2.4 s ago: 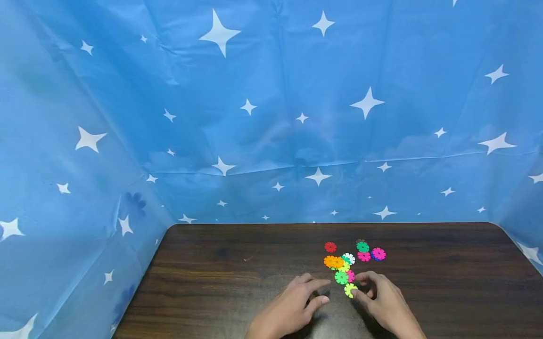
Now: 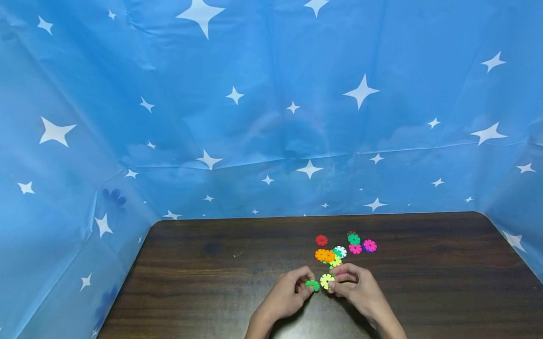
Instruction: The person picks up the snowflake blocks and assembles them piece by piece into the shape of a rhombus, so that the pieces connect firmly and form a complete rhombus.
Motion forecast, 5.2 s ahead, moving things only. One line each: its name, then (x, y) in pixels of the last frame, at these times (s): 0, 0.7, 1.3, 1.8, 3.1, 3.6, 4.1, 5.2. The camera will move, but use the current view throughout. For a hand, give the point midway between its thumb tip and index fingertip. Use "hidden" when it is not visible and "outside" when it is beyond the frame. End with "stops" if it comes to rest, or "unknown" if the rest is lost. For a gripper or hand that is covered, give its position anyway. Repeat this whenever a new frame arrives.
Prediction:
yellow snowflake block: (327, 282) (324, 283) (320, 283) (321, 286) (319, 282) (319, 282) (318, 284) (316, 287)
pink snowflake block: (340, 269) (340, 269) (340, 269) (340, 269) (332, 276) (336, 282) (336, 280) (327, 285)

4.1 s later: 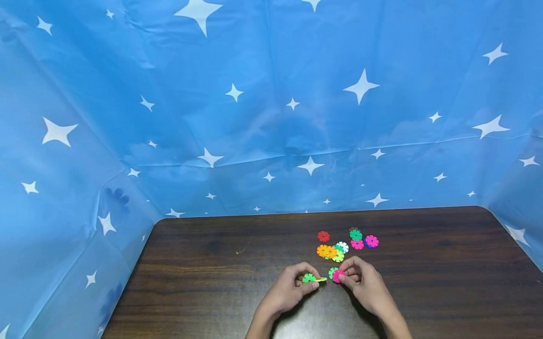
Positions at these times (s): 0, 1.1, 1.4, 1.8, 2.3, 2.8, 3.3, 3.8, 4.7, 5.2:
green snowflake block: (309, 280) (306, 281) (304, 282) (303, 282) (301, 281) (297, 277) stops
yellow snowflake block: (320, 280) (318, 282) (315, 283) (314, 283) (312, 282) (308, 280) (306, 278) stops
pink snowflake block: (339, 276) (329, 280) (326, 283) (325, 284) (322, 282) (319, 281) (317, 278) stops
right hand: (329, 266) (319, 270) (317, 272) (315, 273) (312, 271) (311, 270) (309, 268) (308, 267) (322, 273) (323, 269)

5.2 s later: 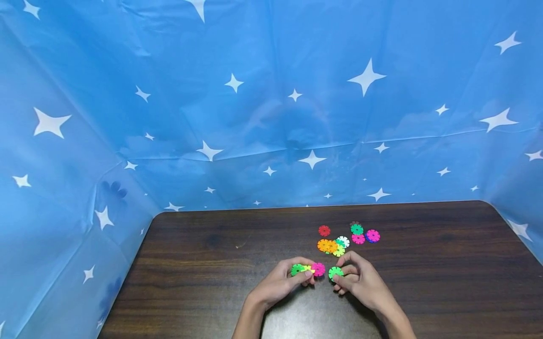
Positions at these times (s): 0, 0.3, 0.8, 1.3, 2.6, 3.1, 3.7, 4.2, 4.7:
light green snowflake block: (336, 273) (332, 271) (328, 272) (331, 267) (326, 272) (323, 268) stops
dark green snowflake block: (339, 244) (339, 244) (339, 244) (339, 244) (339, 244) (339, 244) (339, 244) (337, 257) (336, 270)
white snowflake block: (343, 242) (343, 242) (343, 242) (343, 242) (343, 242) (343, 242) (343, 242) (344, 251) (346, 259)
right hand: (324, 264) (321, 261) (318, 262) (319, 259) (314, 264) (313, 258) (328, 246) (323, 255) (328, 256)

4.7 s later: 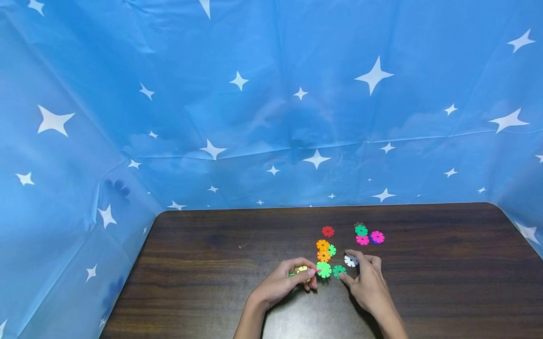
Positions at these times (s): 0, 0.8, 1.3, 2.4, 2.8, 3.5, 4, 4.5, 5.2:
green snowflake block: (293, 275) (292, 274) (292, 274) (291, 274) (294, 279) (297, 288) stops
yellow snowflake block: (302, 270) (301, 270) (301, 270) (301, 271) (302, 274) (307, 283) stops
right hand: (331, 257) (328, 267) (333, 259) (325, 261) stops

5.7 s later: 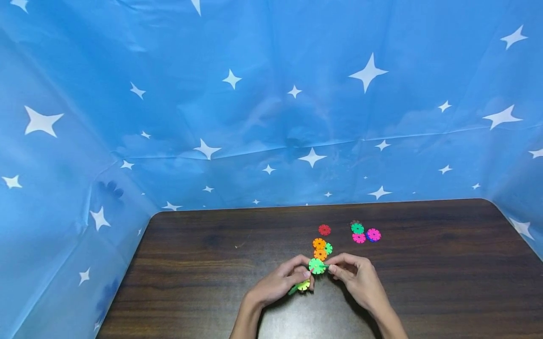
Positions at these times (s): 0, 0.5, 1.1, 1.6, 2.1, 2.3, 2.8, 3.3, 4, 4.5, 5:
green snowflake block: (294, 289) (304, 297) (300, 296) (299, 296) (301, 300) (302, 300) (301, 303) (299, 304) stops
light green snowflake block: (316, 266) (310, 262) (311, 264) (311, 265) (313, 268) (313, 269) (313, 271) (311, 271) (309, 272) stops
white snowflake block: hidden (339, 271) (336, 263) (335, 259) (334, 261) (333, 261) (332, 263) (331, 265) (329, 266) stops
left hand: (306, 264) (303, 261) (304, 253) (306, 258) (308, 260) (308, 262) stops

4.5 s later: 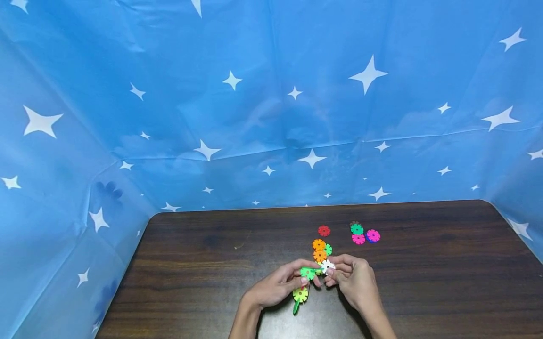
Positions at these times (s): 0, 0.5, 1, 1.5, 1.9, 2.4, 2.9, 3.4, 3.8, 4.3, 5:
green snowflake block: (296, 307) (295, 306) (295, 307) (295, 305) (304, 305) (303, 307) (306, 310) (304, 314) (305, 319) (307, 322) (311, 321)
yellow snowflake block: (300, 294) (299, 293) (298, 293) (298, 291) (302, 291) (301, 293) (300, 297) (300, 300) (301, 304) (303, 307) (306, 306)
pink snowflake block: hidden hidden hidden hidden (301, 279) (299, 281) (295, 286) (295, 288) (298, 293) stops
light green snowflake block: (307, 273) (306, 273) (305, 272) (305, 269) (299, 267) (296, 268) (291, 275) (293, 278) (294, 282) stops
dark green snowflake block: (318, 271) (317, 271) (316, 270) (314, 266) (306, 260) (302, 261) (294, 266) (297, 269) (299, 272) stops
white snowflake block: (327, 267) (326, 267) (326, 267) (322, 263) (312, 252) (308, 252) (298, 256) (302, 258) (304, 262) stops
yellow snowflake block: (320, 270) (320, 270) (320, 270) (320, 270) (321, 274) (329, 278) (331, 276) (324, 272) (320, 269) stops
orange snowflake block: (320, 255) (320, 255) (320, 255) (320, 255) (321, 258) (324, 262) (326, 267) hidden hidden hidden hidden
left hand: (306, 266) (305, 265) (305, 264) (302, 259) (298, 255) (297, 256) (288, 252) (292, 254) stops
right hand: (317, 259) (316, 259) (315, 259) (314, 255) (307, 266) (313, 273) (314, 267) (311, 264) stops

